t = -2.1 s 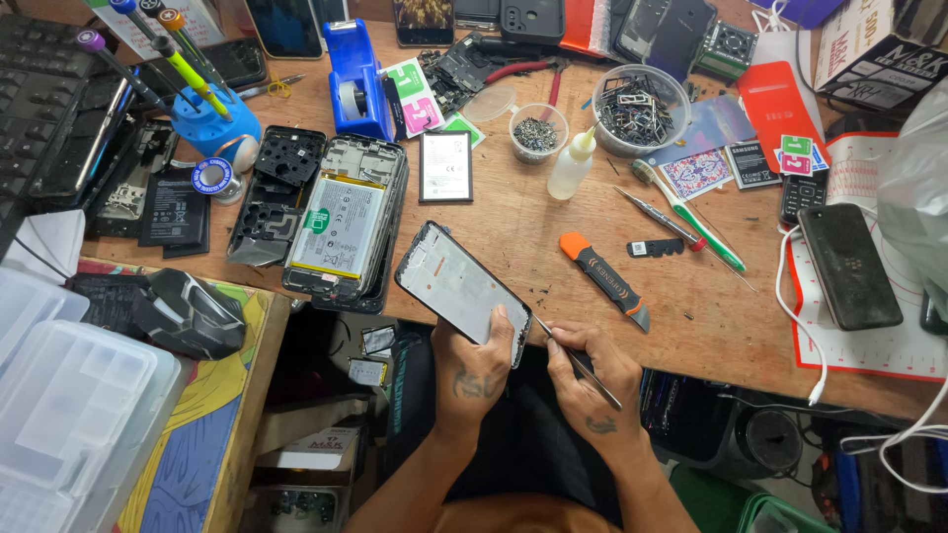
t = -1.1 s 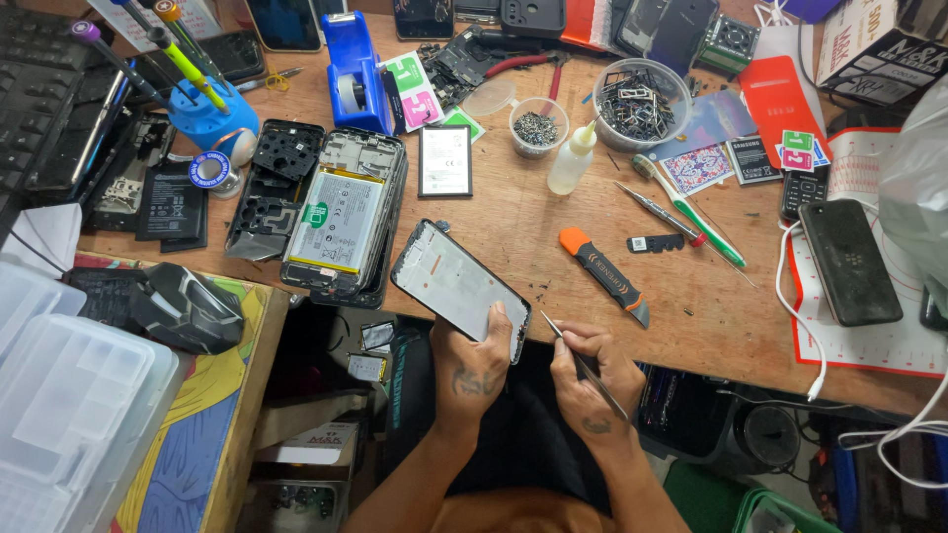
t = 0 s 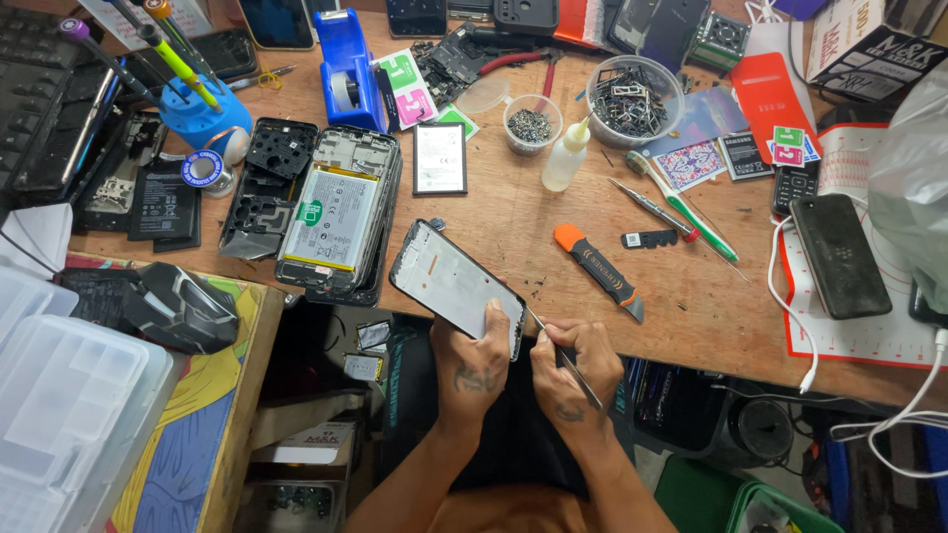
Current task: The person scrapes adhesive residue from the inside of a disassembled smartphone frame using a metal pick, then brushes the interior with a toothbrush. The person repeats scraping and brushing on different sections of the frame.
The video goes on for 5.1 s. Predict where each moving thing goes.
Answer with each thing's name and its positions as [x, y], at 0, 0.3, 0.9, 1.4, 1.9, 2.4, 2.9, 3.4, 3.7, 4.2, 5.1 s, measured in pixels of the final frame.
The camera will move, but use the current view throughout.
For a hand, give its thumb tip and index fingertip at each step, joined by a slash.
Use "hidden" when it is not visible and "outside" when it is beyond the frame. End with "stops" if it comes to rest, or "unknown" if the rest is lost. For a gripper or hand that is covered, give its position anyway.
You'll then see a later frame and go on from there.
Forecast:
black phone frame with silver inner plate: [456, 289] [456, 279] [461, 273] [467, 263] [477, 256] [485, 248] [478, 249] [473, 249] [472, 254] stops
thin metal pick: [566, 360] [563, 360] [563, 366] [566, 366] [565, 364] [564, 363] [567, 358] [562, 361] [558, 362] [556, 349] [547, 332]
left hand: [498, 306]/[498, 317] [496, 301]/[489, 309] [488, 299]/[487, 301] [497, 294]/[482, 293] [497, 292]/[434, 235] [504, 289]/[485, 242] [499, 290]/[491, 259] [501, 295]/[491, 263] [501, 294]/[485, 255] [503, 292]/[489, 256] [503, 295]/[486, 248]
right hand: [547, 329]/[556, 337] [545, 327]/[552, 337] [547, 339]/[553, 345] [547, 339]/[554, 343] [546, 340]/[553, 342] [544, 339]/[551, 341] [551, 334]/[557, 338] [545, 337]/[550, 339] [542, 333]/[548, 339] [538, 323]/[544, 325] [531, 310]/[537, 307]

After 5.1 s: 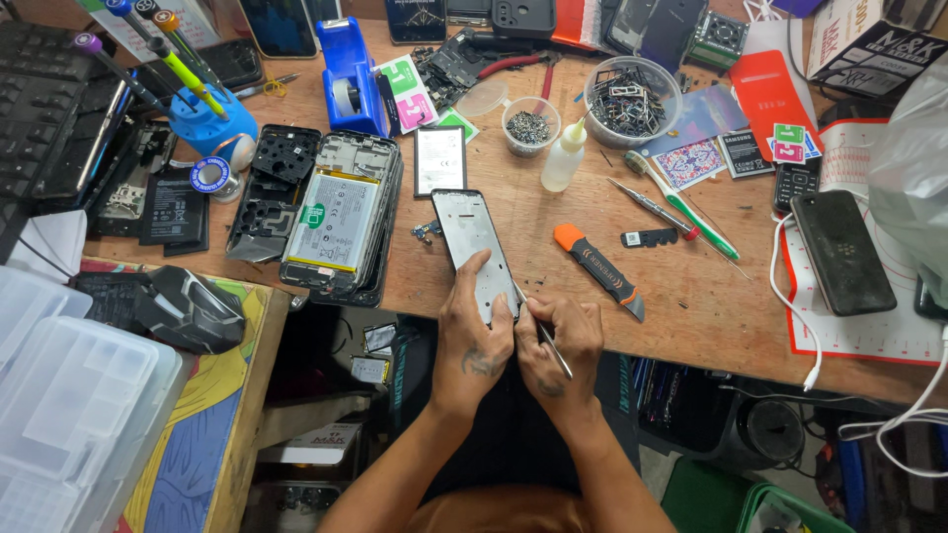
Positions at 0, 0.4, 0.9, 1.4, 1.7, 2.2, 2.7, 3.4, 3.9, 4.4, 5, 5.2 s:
black phone frame with silver inner plate: [476, 259] [473, 257] [470, 259] [473, 257] [471, 257] [469, 258] [470, 256] [471, 258] [469, 260] [470, 260] [485, 292] [480, 294]
thin metal pick: [544, 332] [555, 363] [544, 330] [551, 348] [543, 320] [536, 312] [547, 331] [551, 337] [529, 284] [541, 312] [550, 331] [546, 328]
left hand: [500, 295]/[482, 250] [495, 295]/[478, 247] [495, 294]/[478, 246] [495, 293]/[476, 243] [495, 293]/[476, 245] [493, 295]/[476, 248] [493, 296]/[474, 243] [494, 296]/[473, 244] [493, 299]/[473, 244] [492, 301]/[471, 245] [477, 291]/[475, 255] [479, 270]/[476, 237]
right hand: [528, 310]/[534, 307] [535, 335]/[542, 337] [523, 307]/[530, 304] [532, 323]/[538, 322] [523, 302]/[530, 299] [515, 293]/[523, 288] [523, 312]/[531, 310] [528, 319]/[534, 313] [510, 268]/[518, 268] [521, 300]/[528, 292] [528, 314]/[535, 308] [524, 310]/[531, 304]

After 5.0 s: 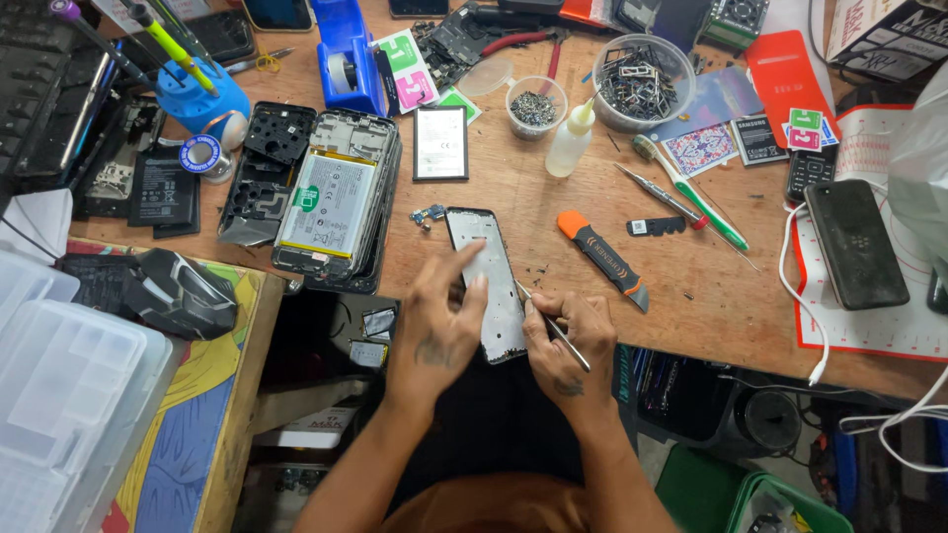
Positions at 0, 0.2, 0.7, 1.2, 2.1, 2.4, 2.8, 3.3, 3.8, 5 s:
thin metal pick: [554, 326] [550, 322] [531, 285] [540, 321] [529, 272] [533, 294] [530, 287] [537, 304] [526, 274] [536, 344]
left hand: [480, 283]/[478, 245] [482, 262]/[479, 227] stops
right hand: [532, 307]/[539, 301] [527, 303]/[534, 297] [510, 272]/[518, 269] [519, 304]/[528, 299] [508, 260]/[515, 262] [513, 275]/[522, 278] [509, 267]/[517, 266] [515, 285]/[525, 284] [506, 259]/[513, 260] [518, 325]/[522, 320]

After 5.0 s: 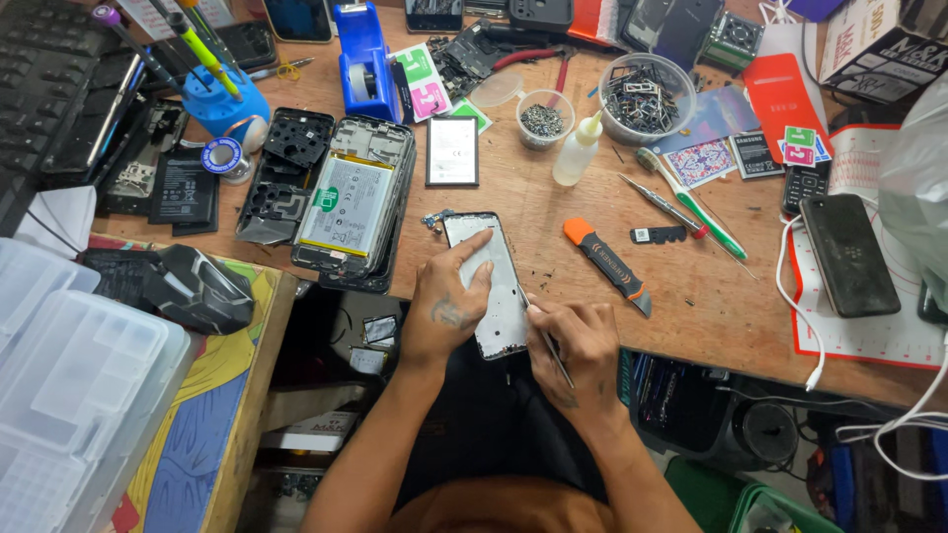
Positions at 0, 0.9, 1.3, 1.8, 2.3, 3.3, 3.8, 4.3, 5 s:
black phone frame with silver inner plate: [486, 284] [488, 286] [488, 286] [488, 287] [488, 286] [486, 286] [488, 287] [493, 280] [493, 264]
thin metal pick: [547, 341] [534, 295] [531, 284] [536, 282] [532, 280] [544, 340] [551, 344] [550, 335] [563, 369]
left hand: [489, 264]/[488, 230] [490, 264]/[489, 232] [490, 264]/[490, 233] [489, 265]/[489, 234] [492, 265]/[491, 234] [487, 264]/[488, 231] [492, 264]/[491, 232] [501, 290]/[427, 226] [491, 281]/[465, 228]
right hand: [529, 322]/[533, 317] [516, 271]/[518, 268] [514, 265]/[514, 264] [517, 263]/[518, 258] [515, 261]/[520, 256] [528, 318]/[531, 317] [529, 316]/[534, 315] [529, 311]/[535, 310] [540, 343]/[546, 338]

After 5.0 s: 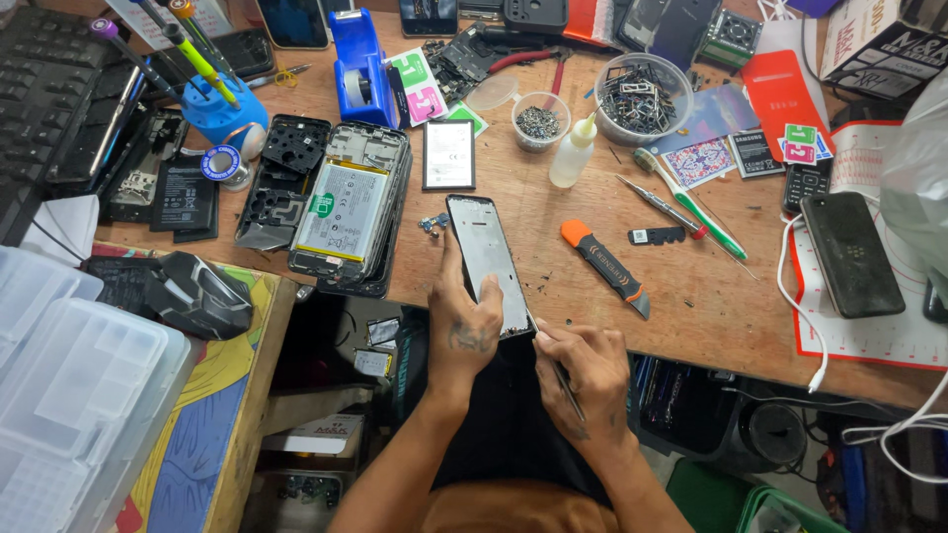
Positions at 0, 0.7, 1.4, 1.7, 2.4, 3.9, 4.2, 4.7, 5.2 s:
black phone frame with silver inner plate: [490, 268] [487, 269] [488, 271] [487, 271] [488, 274] [487, 270] [485, 271] [483, 264] [466, 286]
thin metal pick: [560, 373] [574, 371] [582, 364] [576, 372] [579, 378] [570, 380] [554, 337] [573, 364] [569, 362]
left hand: [488, 284]/[463, 232] [489, 278]/[446, 222] [490, 282]/[446, 226] [488, 282]/[444, 226] [489, 280]/[444, 223] [488, 281]/[444, 225] [488, 281]/[445, 225] [490, 285]/[453, 230] [486, 296]/[467, 251]
right hand: [537, 346]/[543, 342] [551, 348]/[560, 344] [556, 334]/[565, 332] [554, 346]/[563, 347] [555, 345]/[563, 347] [551, 348]/[560, 353] [535, 313]/[546, 314] [550, 341]/[560, 335] [549, 339]/[559, 335]

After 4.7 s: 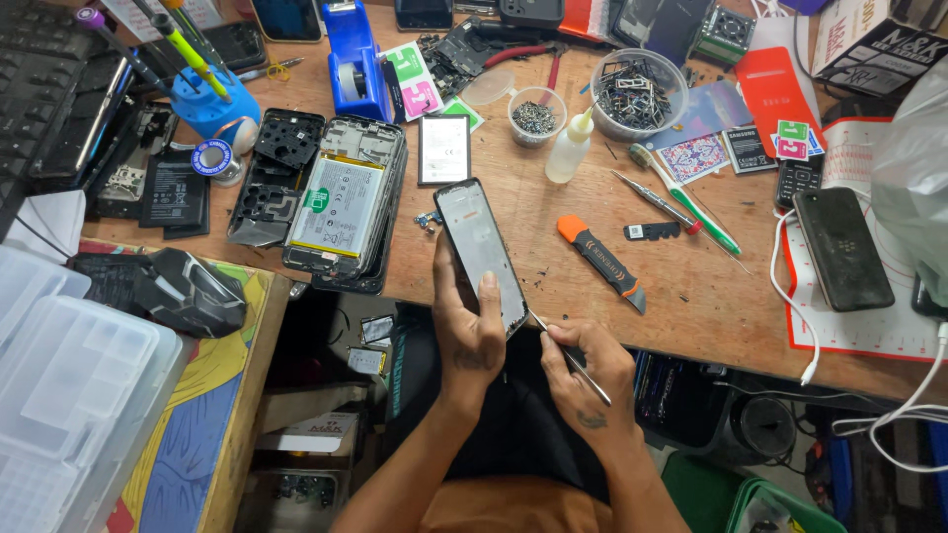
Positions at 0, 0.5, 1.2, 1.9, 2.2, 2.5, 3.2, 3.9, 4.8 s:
black phone frame with silver inner plate: [480, 259] [463, 281] [478, 297] [478, 306] [476, 308] [460, 292] [470, 299] stops
left hand: [487, 280]/[450, 225] [482, 292]/[463, 246] [501, 319]/[466, 262] [503, 327]/[468, 269] [499, 325]/[461, 268] [484, 302]/[466, 265] [492, 317]/[463, 264] stops

